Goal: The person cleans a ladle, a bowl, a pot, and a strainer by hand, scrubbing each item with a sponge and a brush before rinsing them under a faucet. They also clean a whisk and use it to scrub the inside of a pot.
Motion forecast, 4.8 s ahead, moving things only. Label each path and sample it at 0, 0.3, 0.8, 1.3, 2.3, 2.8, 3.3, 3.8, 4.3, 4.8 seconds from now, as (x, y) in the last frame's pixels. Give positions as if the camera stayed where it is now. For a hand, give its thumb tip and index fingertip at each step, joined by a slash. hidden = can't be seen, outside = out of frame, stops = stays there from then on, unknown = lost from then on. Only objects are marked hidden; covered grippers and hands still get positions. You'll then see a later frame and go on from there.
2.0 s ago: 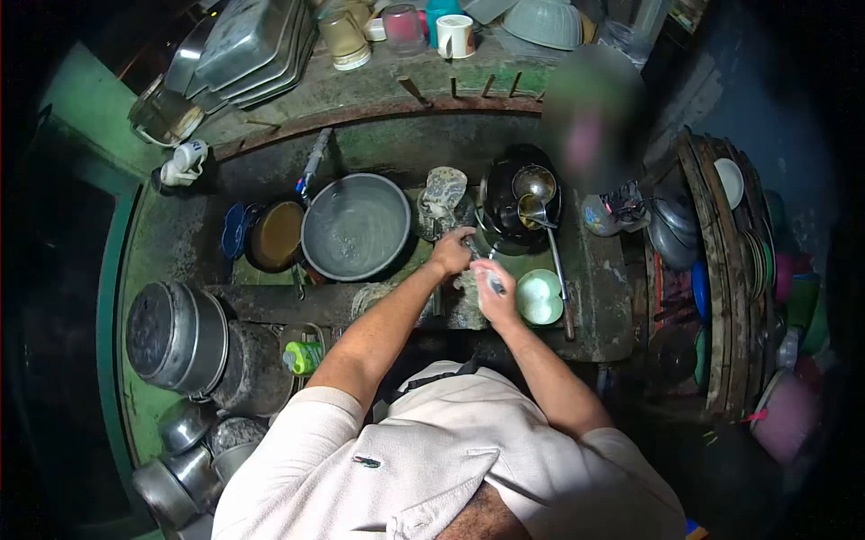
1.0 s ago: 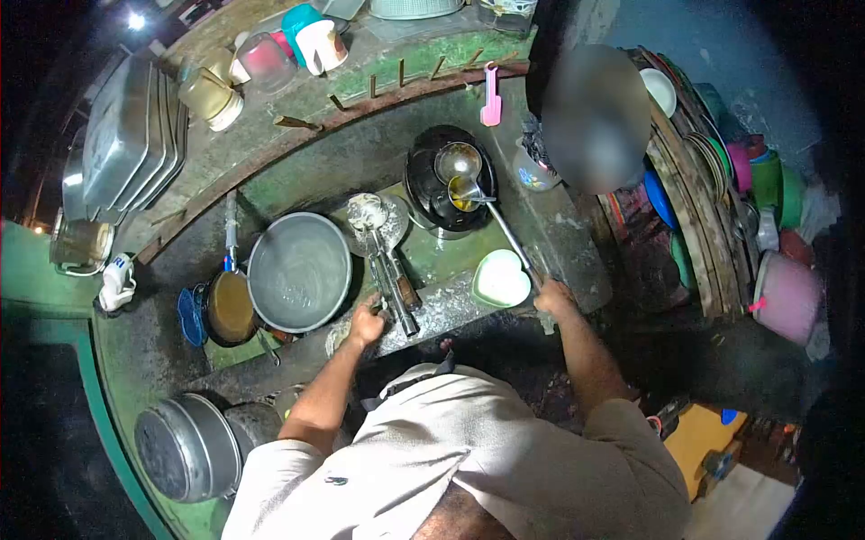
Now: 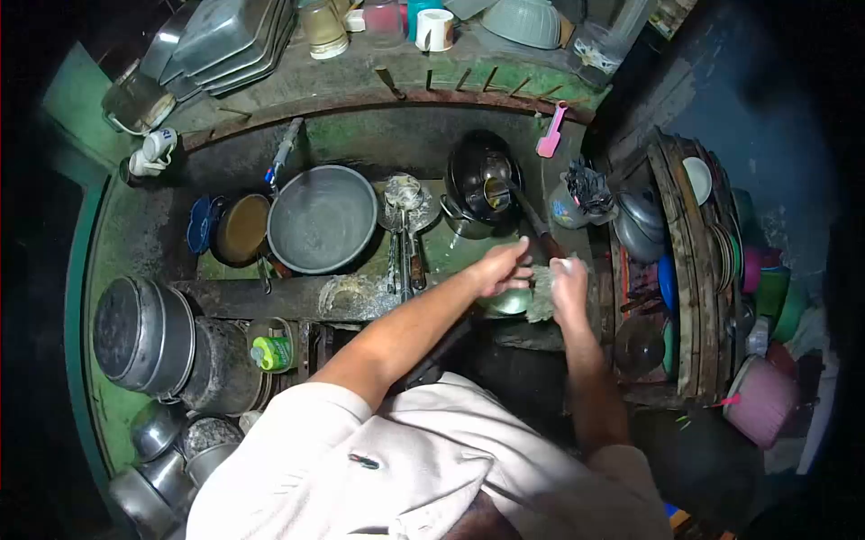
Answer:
long steel ladle with wooden grip: (523, 205) (519, 206) (343, 286) (302, 344) (273, 333) (273, 333) (276, 333) (285, 331) stops
soapy greenish scouring sponge: (543, 293) (527, 327) (496, 283) (413, 265) (343, 297) (342, 299) (347, 311) (348, 311) (350, 303) (344, 306)
left hand: (527, 243)/(534, 254) (533, 241)/(532, 236) (249, 376)/(269, 332) (237, 404)/(240, 392) (205, 334)/(205, 347) (205, 332)/(205, 346) (211, 337)/(210, 352) (229, 344)/(223, 357) (242, 349)/(235, 363) (230, 346)/(225, 360)
right hand: (554, 259)/(554, 262) (525, 288)/(540, 278) (499, 283)/(507, 264) (404, 272)/(410, 247) (353, 299)/(349, 281) (352, 294)/(344, 282) (351, 316)/(343, 300) (354, 310)/(352, 303) (363, 298)/(360, 288) (342, 307)/(339, 298)

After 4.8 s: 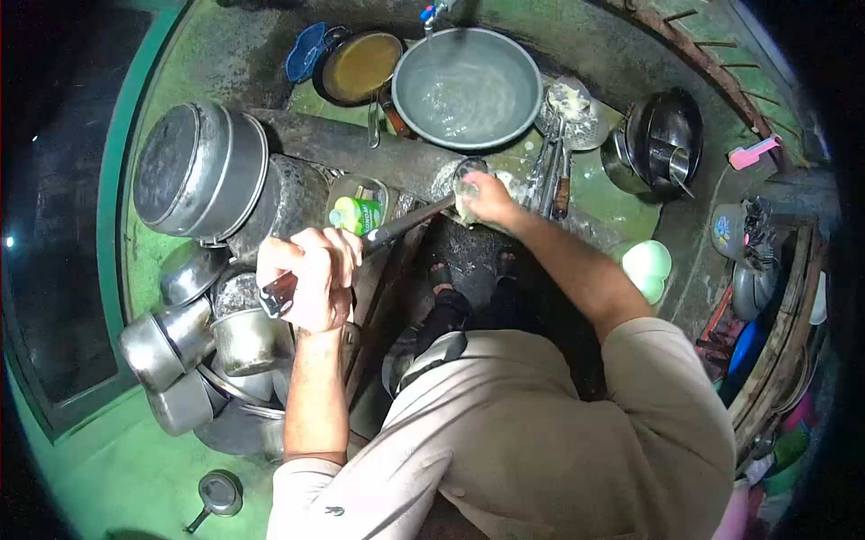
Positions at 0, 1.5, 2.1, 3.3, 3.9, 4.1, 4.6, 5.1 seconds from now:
long steel ladle with wooden grip: (399, 225) (397, 205) (394, 215) (346, 229) (556, 156) (543, 108) (371, 137) (319, 238)
soapy greenish scouring sponge: (466, 200) (465, 185) (366, 236) (403, 230) (600, 129) (550, 124) (538, 119) (505, 101)
left hand: (318, 256)/(301, 271) (302, 217)/(295, 239) (296, 225)/(290, 248) (371, 211)/(341, 176) (538, 177)/(535, 154) (525, 171)/(528, 153) (480, 142)/(481, 126) (443, 143)/(460, 98)
right hand: (463, 201)/(463, 188) (473, 191)/(468, 181) (357, 252)/(357, 212) (388, 230)/(380, 209) (591, 119)/(636, 80) (522, 130)/(549, 112) (538, 118)/(531, 94) (515, 82)/(513, 50)

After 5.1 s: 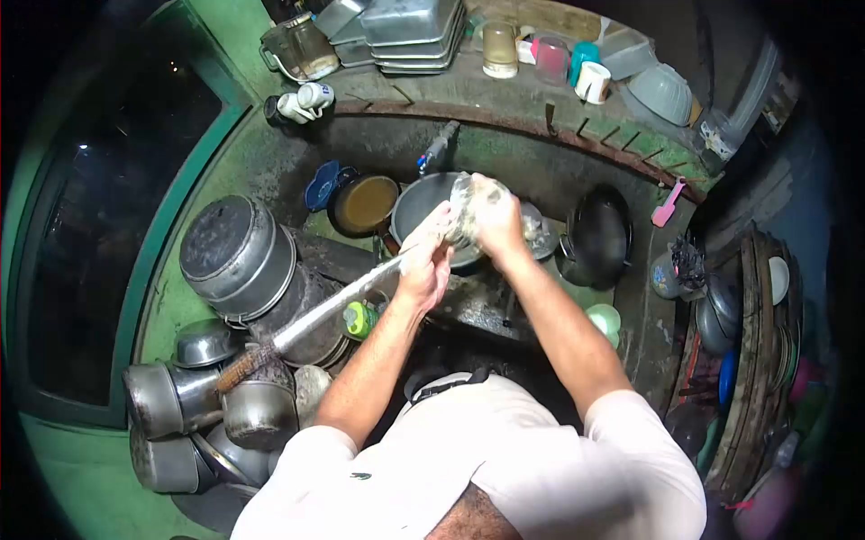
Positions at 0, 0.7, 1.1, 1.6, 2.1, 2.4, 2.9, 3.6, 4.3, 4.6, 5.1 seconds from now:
long steel ladle with wooden grip: (362, 286) (312, 294) (314, 267) (441, 238) (447, 242) (451, 242) (448, 238) (446, 255) (429, 244) (401, 224) (481, 245)
soapy greenish scouring sponge: (469, 209) (403, 245) (410, 235) (558, 199) (433, 223) (442, 217) (469, 159) (418, 219) (423, 182) (418, 239) (555, 323)
left hand: (438, 229)/(446, 208) (416, 256)/(424, 246) (434, 264)/(439, 257) (462, 252)/(477, 243) (486, 238)/(476, 209) (468, 255)/(469, 230) (458, 266)/(459, 240) (421, 213)/(433, 185) (363, 218)/(389, 196) (326, 209)/(357, 187) (385, 189)/(406, 181)
right hand: (473, 197)/(472, 180) (404, 250)/(403, 240) (413, 237)/(407, 229) (550, 173)/(543, 175) (450, 216)/(447, 204) (454, 210)/(448, 199) (470, 183)/(455, 173) (422, 213)/(404, 178) (414, 165)/(401, 151) (415, 247)/(417, 235) (558, 328)/(554, 310)

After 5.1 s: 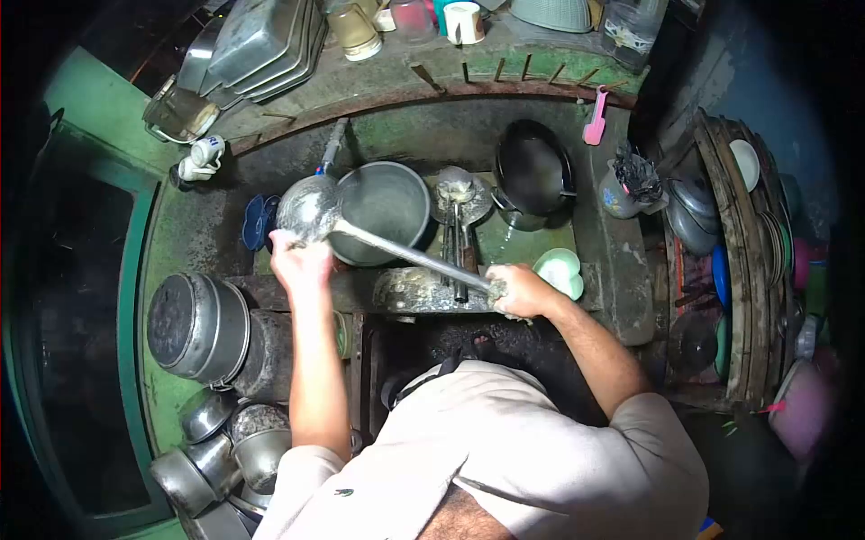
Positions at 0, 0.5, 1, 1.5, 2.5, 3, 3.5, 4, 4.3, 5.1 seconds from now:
long steel ladle with wooden grip: (385, 246) (473, 234) (451, 229) (453, 221) (453, 221) (453, 221) (453, 221) (453, 221) (453, 221) (454, 232)
soapy greenish scouring sponge: (499, 292) (500, 286) (551, 271) stops
small steel mug: hidden hidden hidden (548, 187) (440, 233) (479, 222) (378, 237) (408, 193) (480, 212) (498, 236)
left hand: (276, 228)/(294, 211) (484, 242)/(482, 247) (455, 244)/(452, 241) (411, 289)/(412, 281) (426, 247)/(423, 198) (365, 275)/(351, 256) (333, 351)/(324, 342) (330, 324)/(325, 314) (347, 314)/(342, 304) (365, 331)/(360, 323)
right hand: (499, 300)/(489, 282) (489, 270)/(487, 267) (549, 269)/(562, 260) (555, 203)/(552, 188) (443, 254)/(452, 244) (485, 231)/(480, 234) (384, 242)/(383, 235) (419, 208)/(419, 201) (489, 227)/(490, 216) (445, 235)/(459, 220)

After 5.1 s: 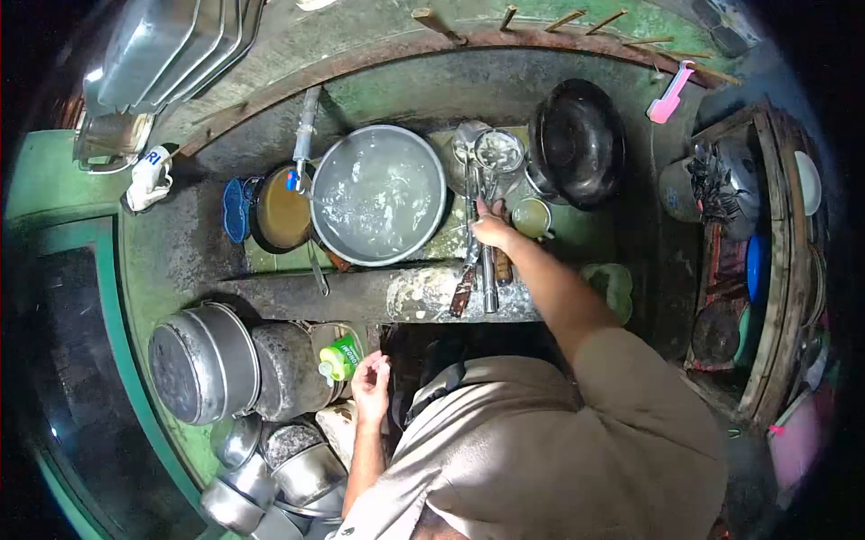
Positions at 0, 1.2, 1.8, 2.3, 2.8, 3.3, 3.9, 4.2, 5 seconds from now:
soapy greenish scouring sponge: (605, 288) (605, 288) (605, 288) (605, 288) (598, 270) (582, 289) (344, 255) (323, 280) (361, 335)
large dark metal bowl: (578, 142) (578, 142) (555, 158) (384, 293) (374, 305) (392, 288) (359, 300) (368, 285) (342, 278)
left hand: (386, 366)/(379, 354) (396, 350)/(394, 341) (441, 333)/(437, 315) (381, 363)/(392, 341) (374, 369)/(372, 350) (384, 351)/(373, 335) (360, 365)/(340, 348) (361, 358)/(337, 343) (313, 356)/(277, 321)
right hand: (468, 224)/(483, 199) (487, 227)/(498, 227) (615, 190)/(609, 196) (422, 376)/(424, 364) (590, 275)/(598, 259) (572, 283)/(577, 262) (356, 281)/(352, 269) (340, 298)/(334, 290) (359, 356)/(349, 328)

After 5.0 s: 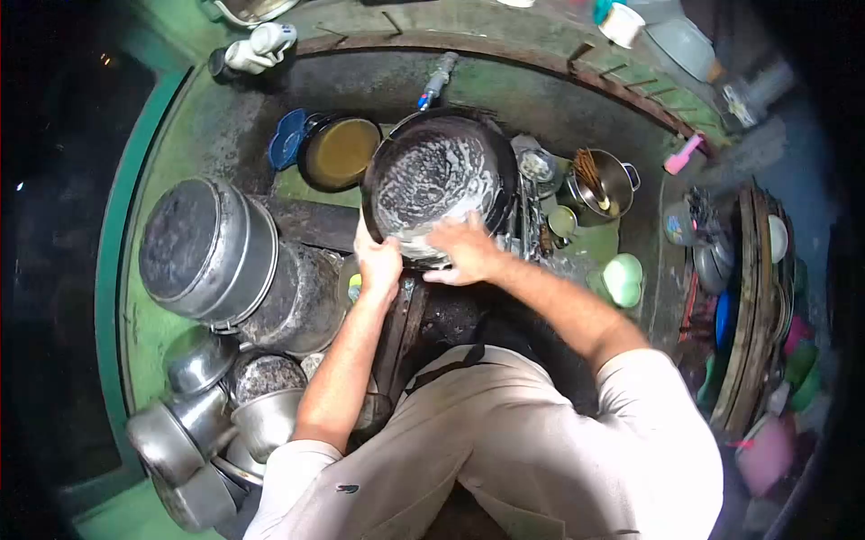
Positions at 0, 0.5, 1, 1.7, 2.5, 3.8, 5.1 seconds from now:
soapy greenish scouring sponge: (439, 243) (486, 224) (498, 223) (505, 215) (516, 200) (504, 220) (515, 220)
large dark metal bowl: (439, 189) (447, 192) (459, 174) (461, 180) (465, 183) (503, 154) (489, 191)
left hand: (396, 240)/(374, 193) (417, 250)/(396, 213) (421, 232)/(397, 200) (408, 223)/(382, 181) (430, 244)/(393, 197) (449, 217)/(449, 203) (444, 224)/(428, 179)
right hand: (435, 261)/(431, 233) (486, 249)/(478, 242) (501, 244)/(495, 240) (507, 244)/(498, 237) (509, 239)/(501, 222) (508, 249)/(509, 244) (513, 236)/(512, 210)

